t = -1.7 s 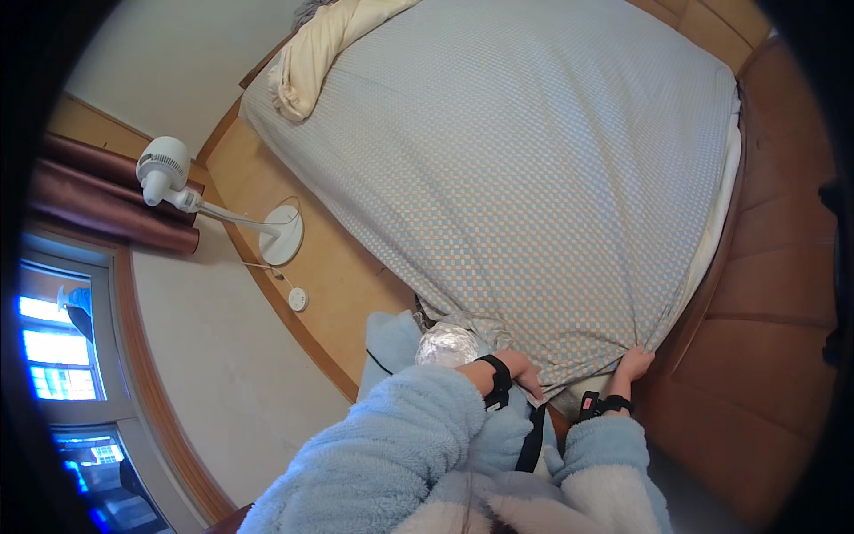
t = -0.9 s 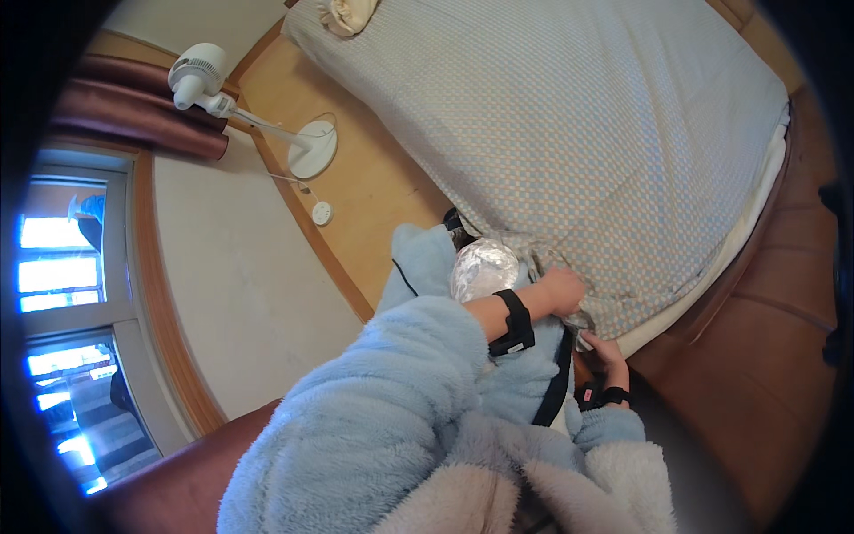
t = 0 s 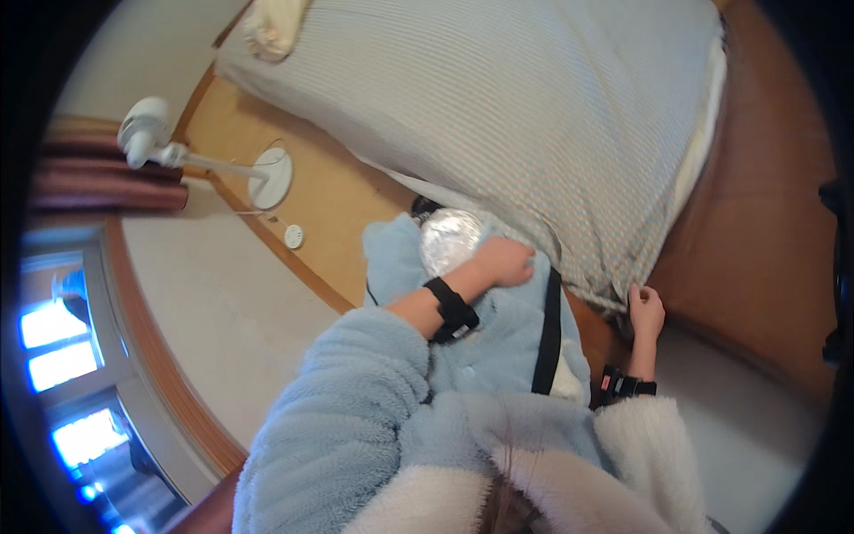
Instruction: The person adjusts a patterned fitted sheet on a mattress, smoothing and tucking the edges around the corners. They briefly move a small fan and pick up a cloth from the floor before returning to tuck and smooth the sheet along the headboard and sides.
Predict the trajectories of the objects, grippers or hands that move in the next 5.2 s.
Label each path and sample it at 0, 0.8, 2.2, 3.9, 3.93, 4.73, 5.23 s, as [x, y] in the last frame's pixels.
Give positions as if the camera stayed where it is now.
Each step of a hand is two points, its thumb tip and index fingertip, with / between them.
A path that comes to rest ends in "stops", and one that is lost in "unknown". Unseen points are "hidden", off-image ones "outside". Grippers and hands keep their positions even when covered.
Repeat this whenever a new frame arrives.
blue checkered bed sheet: [520, 107] [498, 57] [512, 94] [492, 39] stops
left hand: [529, 270]/[525, 259] [532, 258]/[529, 253] [529, 268]/[528, 262] [296, 132]/[310, 125] [298, 127]/[312, 120] [325, 51]/[339, 46] [445, 26]/[449, 15]
right hand: [634, 286]/[648, 286] [646, 234]/[655, 230] [556, 296]/[560, 297] [611, 220]/[606, 223] [611, 217]/[607, 219] [546, 73]/[562, 79] [580, 80]/[596, 88]

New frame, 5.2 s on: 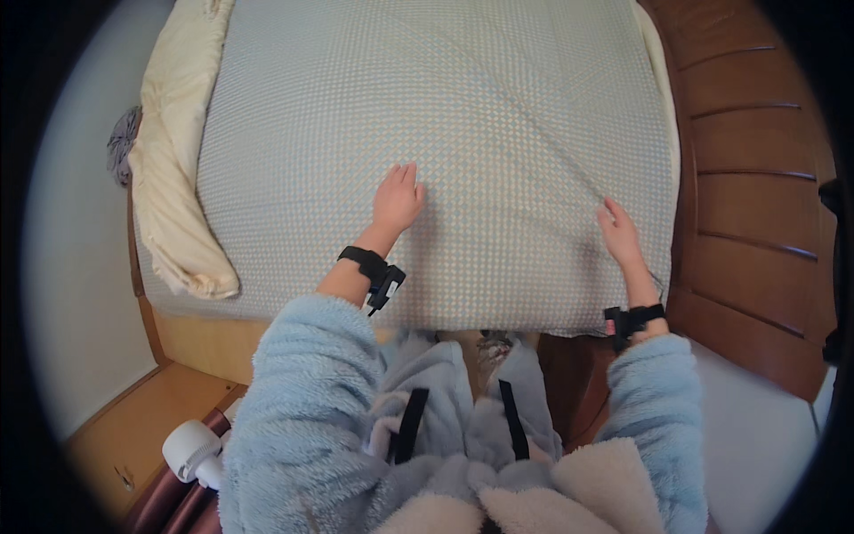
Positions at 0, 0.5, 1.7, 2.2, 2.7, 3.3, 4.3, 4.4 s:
blue checkered bed sheet: [427, 133] [417, 131] [437, 114] [424, 55] stops
cream mattress pad: [664, 93] [664, 93] [664, 93] [664, 93] [653, 74] [667, 67] [648, 54] [645, 58]
left hand: [423, 187]/[411, 165] [467, 160]/[447, 141] [570, 113]/[563, 92] [567, 104]/[565, 83] [566, 106]/[565, 85] [566, 108]/[565, 88] [560, 112]/[559, 94] [560, 111]/[558, 94]
right hand: [597, 212]/[603, 201] [463, 145]/[464, 125] [605, 143]/[618, 132] [616, 145]/[624, 134] [657, 136]/[653, 149] [667, 102]/[657, 110] [666, 85]/[651, 88] [662, 83]/[647, 84]

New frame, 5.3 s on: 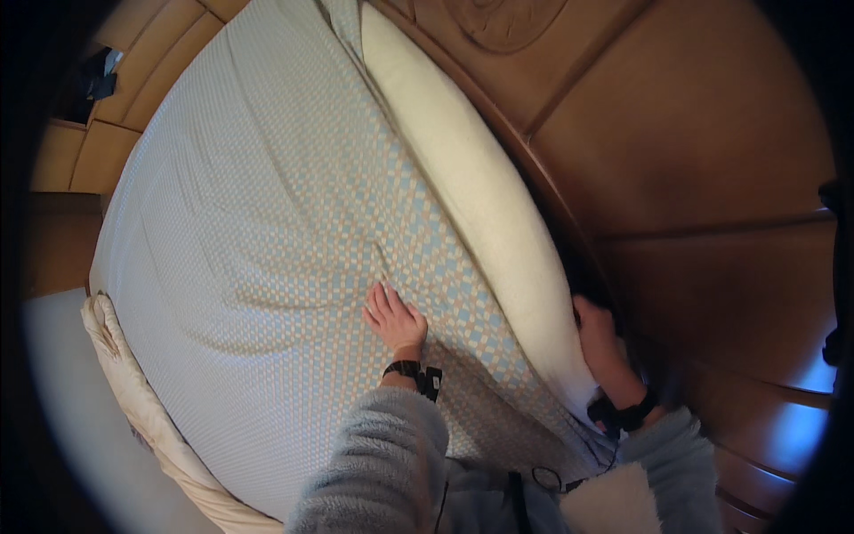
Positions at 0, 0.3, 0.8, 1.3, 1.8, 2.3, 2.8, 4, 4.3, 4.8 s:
blue checkered bed sheet: [280, 254] [280, 254] [280, 254] [280, 254] [334, 267] [334, 271] [340, 270] [321, 271] [314, 269] [314, 272]
cream mattress pad: [487, 207] [489, 185] [522, 219] [543, 249] [534, 251] [534, 251] hidden hidden hidden hidden
right hand: [563, 320]/[568, 294] [565, 314]/[562, 316] [564, 307]/[581, 296] [594, 332]/[598, 335] [528, 310]/[526, 313] [549, 304]/[555, 302] [546, 313]/[580, 286] [555, 284]/[565, 279] [560, 258]/[567, 261] [546, 279]/[567, 271]

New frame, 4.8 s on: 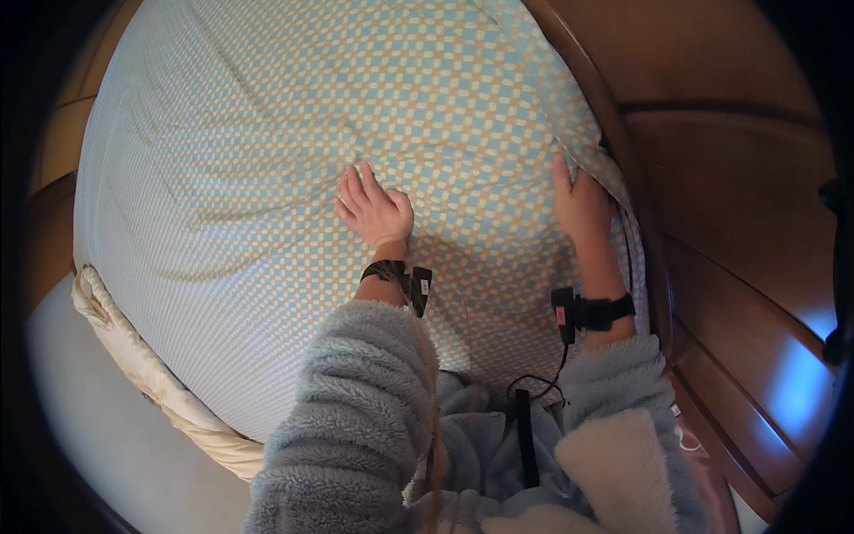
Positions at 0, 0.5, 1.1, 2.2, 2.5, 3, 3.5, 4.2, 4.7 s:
blue checkered bed sheet: [274, 167] [270, 173] [274, 171] [281, 154] [321, 163] [334, 149] [277, 115] [332, 173] [352, 184]
cream mattress pad: hidden hidden hidden [624, 334] [611, 291] [618, 285] hidden hidden hidden
left hand: [388, 192]/[363, 166] [390, 191]/[365, 165] [389, 189]/[364, 164] [614, 243]/[577, 223] [611, 248]/[567, 223] [612, 254]/[558, 239] [538, 272]/[519, 248] [575, 298]/[542, 271] [570, 293]/[539, 265]
right hand: [559, 159]/[582, 155] [571, 113]/[580, 129] [593, 150]/[586, 163] [562, 299]/[572, 242] [644, 374]/[649, 358] [660, 400]/[659, 399] [576, 370]/[572, 370] [625, 430]/[611, 418] [638, 426]/[640, 413]

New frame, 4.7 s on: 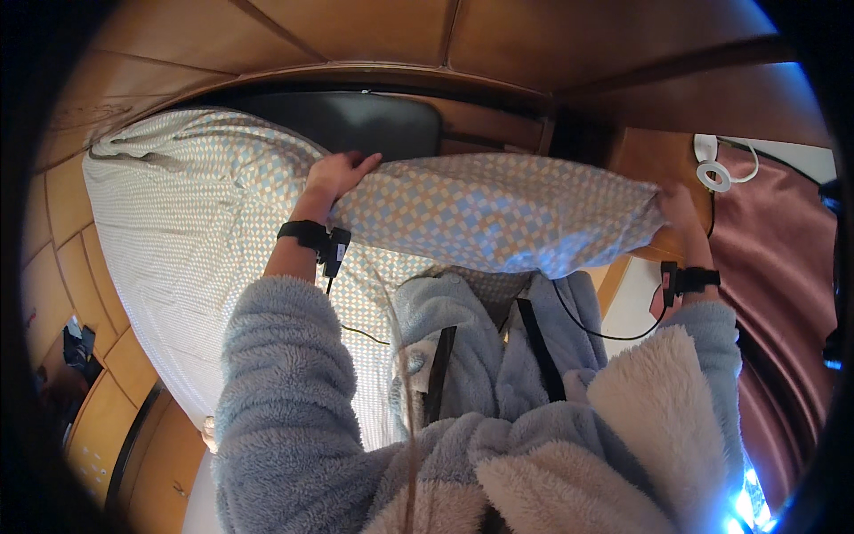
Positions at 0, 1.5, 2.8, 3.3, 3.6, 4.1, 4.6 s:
blue checkered bed sheet: [213, 234] [223, 239] [275, 228] [294, 234] [288, 253] [306, 277] [306, 277]
left hand: [380, 157]/[362, 162] [405, 132]/[366, 126] [463, 194]/[448, 159] [504, 211]/[485, 162] [494, 214]/[475, 169] [457, 385]/[431, 372] [522, 436]/[502, 428]
right hand: [654, 200]/[649, 186] [549, 158]/[549, 159] [548, 148]/[571, 122] [568, 124]/[583, 125] [508, 171]/[538, 136] [564, 166]/[562, 166] [504, 152]/[498, 148]

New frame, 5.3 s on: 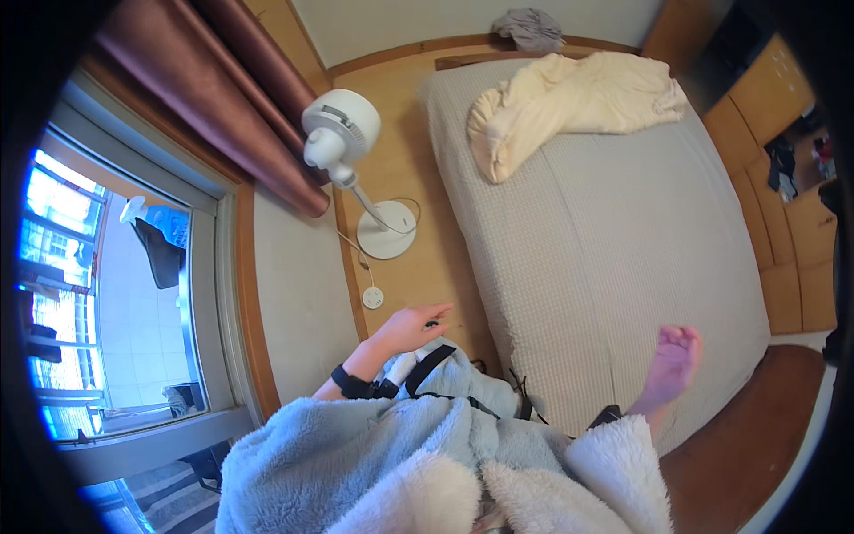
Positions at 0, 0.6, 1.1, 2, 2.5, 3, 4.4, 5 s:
white pedestal fan: [344, 163] [344, 163] [347, 153] [324, 101] [320, 90] [319, 91] hidden hidden
left hand: [446, 326]/[450, 305] [368, 220]/[363, 203] [348, 174]/[324, 146] [313, 103]/[303, 86] [309, 92]/[299, 77] [306, 96]/[295, 85] [352, 9]/[353, 11] outside
right hand: [694, 346]/[689, 331] [521, 124]/[505, 122] [483, 55]/[473, 56] [466, 63]/[458, 68] [387, 44]/[382, 48] [372, 20]/[366, 23] outside outside

